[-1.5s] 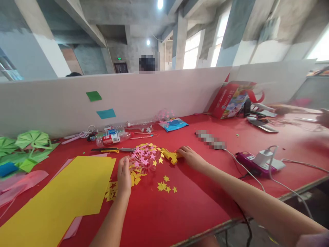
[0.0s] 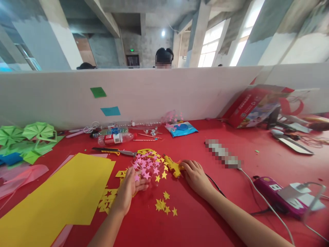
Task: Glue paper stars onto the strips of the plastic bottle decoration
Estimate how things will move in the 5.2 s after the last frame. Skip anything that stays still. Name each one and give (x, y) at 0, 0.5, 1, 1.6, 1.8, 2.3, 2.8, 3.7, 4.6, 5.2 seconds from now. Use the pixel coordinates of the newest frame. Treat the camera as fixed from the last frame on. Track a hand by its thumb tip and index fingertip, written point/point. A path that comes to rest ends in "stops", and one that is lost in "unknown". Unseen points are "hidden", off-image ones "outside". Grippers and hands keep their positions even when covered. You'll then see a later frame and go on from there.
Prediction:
yellow hot glue gun: (174, 167) (179, 168) (180, 169) (180, 169) (180, 169) (175, 168) (192, 181) (191, 188) (188, 198) (188, 198)
yellow paper star: hidden hidden hidden (170, 195) (168, 199) (172, 199) (167, 195) (165, 196) (155, 185) (155, 185)
left hand: (134, 168)/(135, 165) (140, 164)/(141, 163) (138, 166)/(138, 165) (170, 192)/(169, 207) (170, 200)/(166, 210) (174, 199)/(169, 208) (168, 195)/(167, 204) (164, 197)/(164, 208) (154, 188)/(154, 199) (153, 188)/(154, 200)
right hand: (188, 171)/(179, 167) (179, 182)/(177, 181) (169, 195)/(173, 200) (177, 198)/(175, 201) (174, 205)/(172, 206) (185, 172)/(178, 165) (181, 186)/(183, 183) (178, 197)/(181, 195) (180, 207)/(186, 212) (179, 207)/(187, 212)

